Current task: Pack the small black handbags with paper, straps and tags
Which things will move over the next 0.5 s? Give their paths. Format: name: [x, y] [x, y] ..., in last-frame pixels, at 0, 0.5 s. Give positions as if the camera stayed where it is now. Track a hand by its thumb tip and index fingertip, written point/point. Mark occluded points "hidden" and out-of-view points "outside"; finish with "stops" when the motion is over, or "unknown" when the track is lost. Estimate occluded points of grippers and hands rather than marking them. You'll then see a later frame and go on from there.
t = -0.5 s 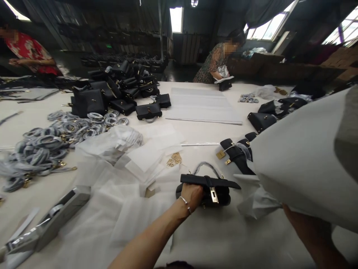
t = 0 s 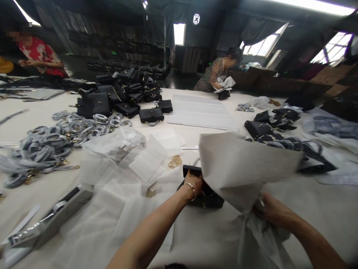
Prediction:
large sheet of white stuffing paper: [246, 183] [213, 170]
right hand: [248, 206]/[244, 204] [213, 173]/[210, 168]

